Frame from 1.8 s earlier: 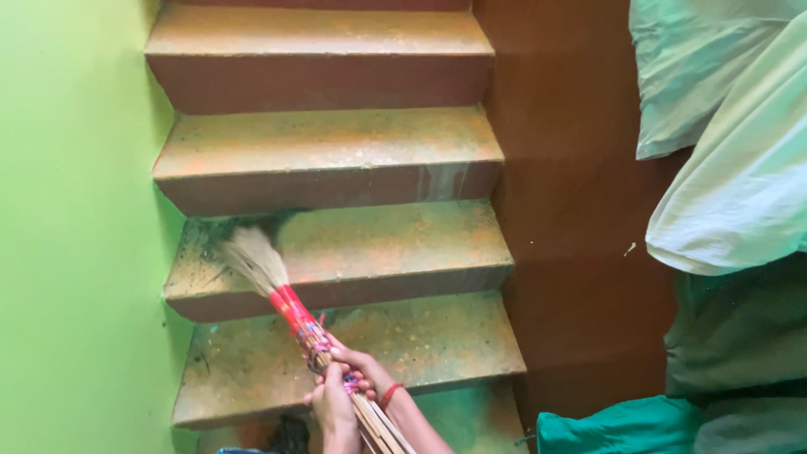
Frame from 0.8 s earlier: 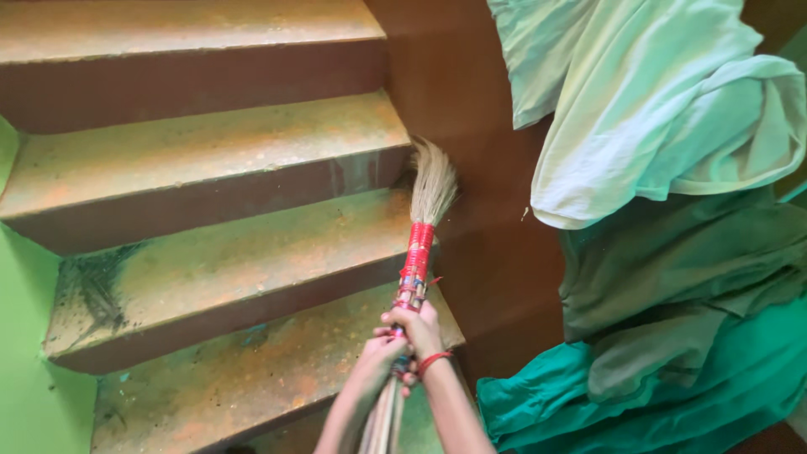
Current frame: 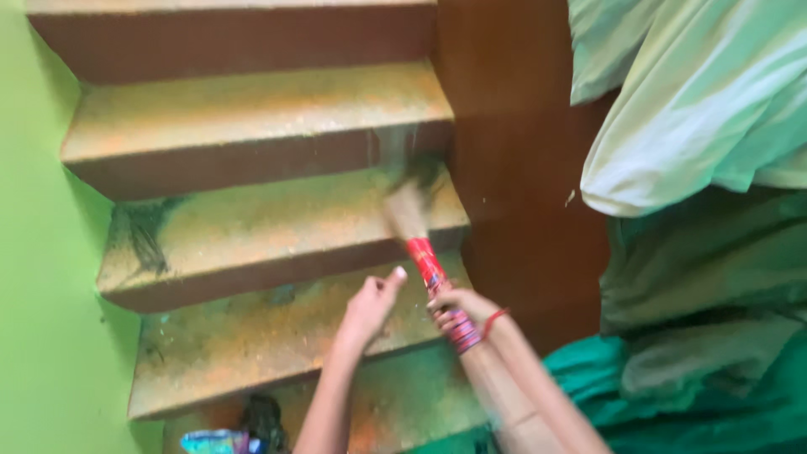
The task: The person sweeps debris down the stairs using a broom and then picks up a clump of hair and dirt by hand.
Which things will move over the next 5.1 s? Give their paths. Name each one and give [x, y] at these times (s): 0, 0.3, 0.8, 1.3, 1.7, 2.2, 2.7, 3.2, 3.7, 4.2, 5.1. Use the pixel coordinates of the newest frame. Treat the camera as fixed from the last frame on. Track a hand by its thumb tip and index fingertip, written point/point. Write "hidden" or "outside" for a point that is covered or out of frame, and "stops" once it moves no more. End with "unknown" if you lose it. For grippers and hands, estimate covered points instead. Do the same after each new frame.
grass broom with red binding: [431, 271] [469, 259] [448, 275] [456, 264] [442, 284] [463, 266] [466, 268] [492, 267] [446, 283] [412, 289] [348, 277]
left hand: [401, 271]/[388, 294] [377, 259]/[379, 281] [377, 260]/[385, 277] [366, 264]/[375, 279] [358, 265]/[369, 277] [331, 270]/[348, 282] [312, 273]/[335, 282] [281, 278]/[305, 285] [263, 285]/[288, 291] [288, 286]/[311, 294] [333, 319]/[346, 339]
right hand: [429, 306]/[434, 301] [460, 296]/[463, 289] [452, 305]/[456, 294] [459, 308]/[472, 298] [457, 329]/[460, 289] [490, 326]/[489, 279] [485, 343]/[489, 286] [486, 314]/[488, 298] [447, 324]/[453, 284] [410, 331]/[415, 296] [344, 306]/[354, 292]

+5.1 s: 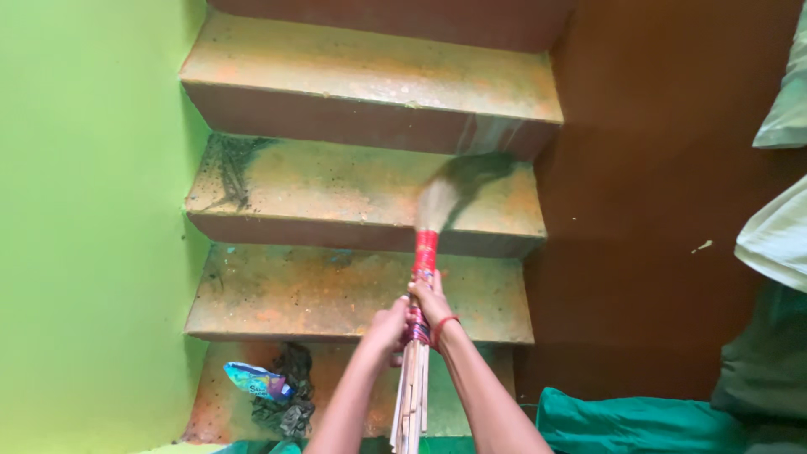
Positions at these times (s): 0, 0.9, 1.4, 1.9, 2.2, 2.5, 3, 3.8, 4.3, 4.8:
grass broom with red binding: [425, 259] [454, 260] [481, 228] [366, 270] [483, 272] [454, 282] [440, 251] [384, 287] [452, 275] [364, 302]
left hand: [405, 296]/[413, 320] [369, 285]/[382, 298] [381, 263]/[406, 279] [351, 265]/[375, 277] [344, 281]/[360, 287] [353, 292]/[363, 299] [369, 291]/[379, 299] [341, 293]/[354, 300] [359, 294]/[370, 301] [350, 294]/[366, 301]
right hand: [413, 285]/[424, 274] [434, 312]/[448, 283] [482, 320]/[504, 255] [394, 343]/[397, 283] [477, 346]/[495, 297] [431, 335]/[446, 310] [462, 345]/[465, 278] [394, 353]/[405, 292] [455, 342]/[470, 286] [388, 379]/[391, 317]

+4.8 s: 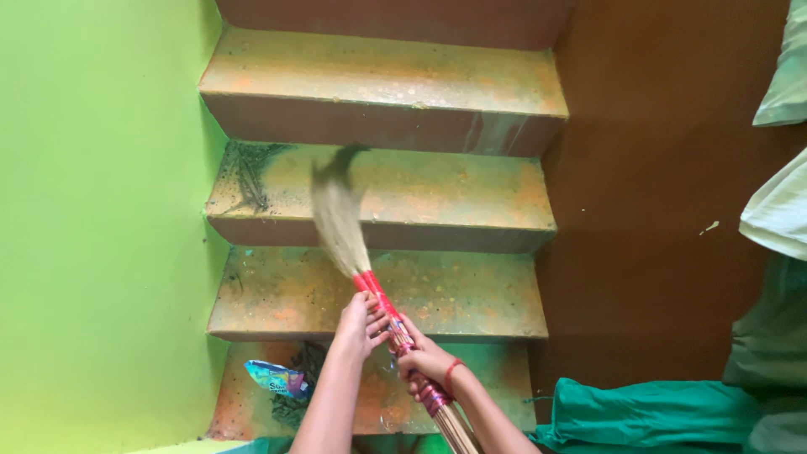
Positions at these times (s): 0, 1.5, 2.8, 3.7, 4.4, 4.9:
grass broom with red binding: [377, 299] [440, 266] [350, 309] [409, 236] [341, 216] [351, 203]
left hand: [364, 293]/[379, 300] [353, 305]/[360, 308] [335, 326]/[390, 318] [279, 330]/[316, 319] [259, 308]/[296, 294] [279, 328]/[311, 316]
right hand: [402, 372]/[403, 314] [444, 340]/[456, 284] [410, 378]/[376, 315] [458, 274]/[457, 258] [393, 235]/[388, 223] [378, 240]/[381, 230]

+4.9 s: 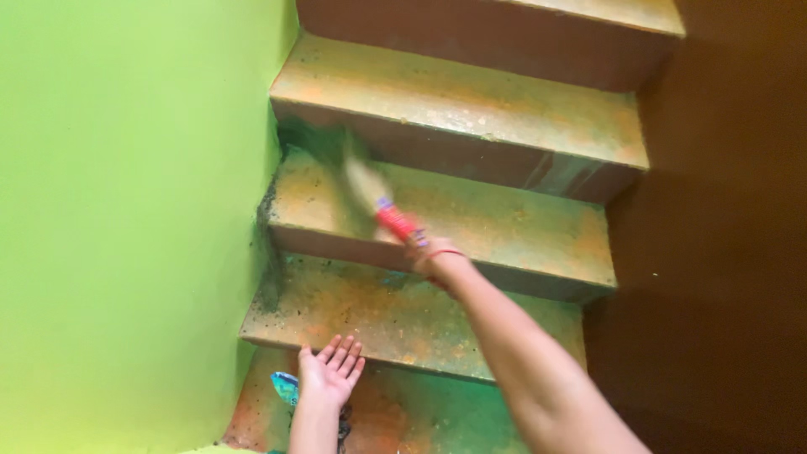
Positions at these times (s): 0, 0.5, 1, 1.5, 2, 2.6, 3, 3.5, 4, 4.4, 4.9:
grass broom with red binding: [398, 224] [369, 247] [380, 235] [268, 279] [344, 260] [275, 194] [279, 127] [362, 179] [324, 151] [440, 203] [381, 192]
left hand: [306, 346]/[340, 337] [318, 333]/[349, 327] [368, 308]/[409, 338] [297, 353]/[296, 356] [344, 364]/[346, 360] [311, 313]/[321, 291] [286, 204]/[296, 202] [346, 260]/[340, 232] [340, 223]/[332, 188] [386, 298]/[394, 241] [386, 287]/[369, 242]
right hand: [422, 268]/[425, 256] [440, 269]/[434, 260] [375, 315]/[382, 294] [323, 322]/[328, 324] [332, 334]/[316, 362] [296, 307]/[300, 287] [279, 205]/[287, 198] [380, 315]/[374, 328] [454, 293]/[444, 302] [500, 238]/[487, 240] [534, 280]/[525, 280]

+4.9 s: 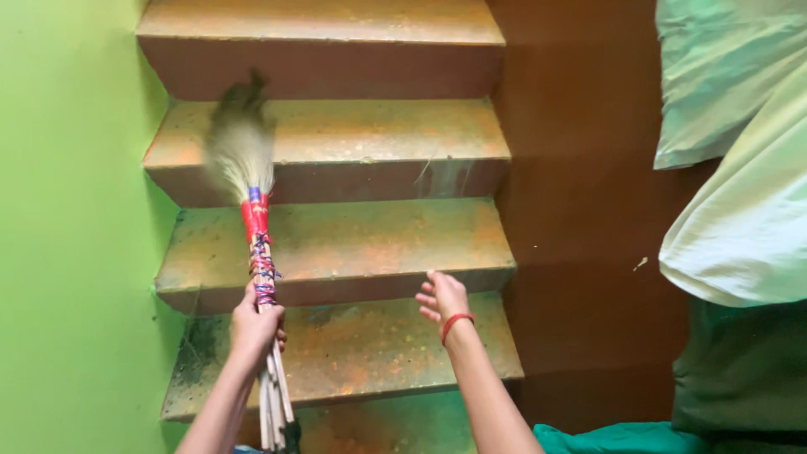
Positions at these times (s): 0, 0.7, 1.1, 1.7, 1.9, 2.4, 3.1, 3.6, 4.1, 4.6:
grass broom with red binding: [257, 227] [353, 226] [375, 225] [246, 207] [179, 222] [327, 212] [331, 216] [453, 200] [247, 251] [395, 224]
left hand: [280, 314]/[259, 276] [340, 331]/[321, 288] [380, 323]/[359, 287] [253, 322]/[234, 289] [213, 296]/[206, 282] [277, 334]/[269, 288] [323, 311]/[318, 283] [426, 301]/[428, 285] [317, 317]/[326, 307] [385, 301]/[395, 291]
right hand: [432, 274]/[430, 276] [409, 307]/[407, 306] [412, 321]/[406, 324] [418, 324]/[408, 325] [436, 327]/[427, 327] [403, 320]/[397, 322] [435, 310]/[422, 312] [413, 258]/[431, 247] [295, 315]/[289, 286] [382, 276]/[391, 264]

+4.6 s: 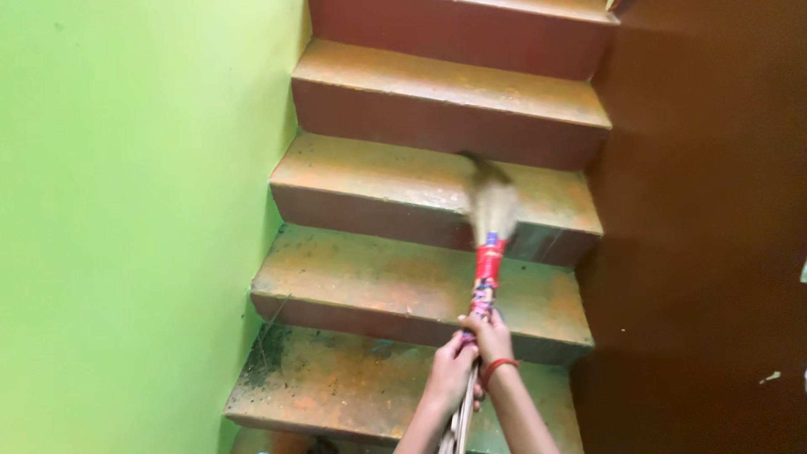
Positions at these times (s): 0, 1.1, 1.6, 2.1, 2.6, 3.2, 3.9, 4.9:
grass broom with red binding: [487, 270] [435, 266] [296, 240] [461, 259] [572, 300] [588, 349] [471, 345] [401, 335]
left hand: [471, 344]/[480, 337] [403, 354]/[411, 336] [322, 311]/[325, 305] [438, 381]/[438, 345] [537, 407]/[540, 378] [550, 444]/[551, 404] [446, 429]/[448, 412] [393, 386]/[399, 399]
right hand: [463, 318]/[472, 308] [405, 330]/[411, 323] [310, 302]/[305, 294] [433, 332]/[434, 327] [523, 345]/[528, 352] [535, 384]/[541, 392] [430, 383]/[438, 381] [381, 376]/[384, 377]

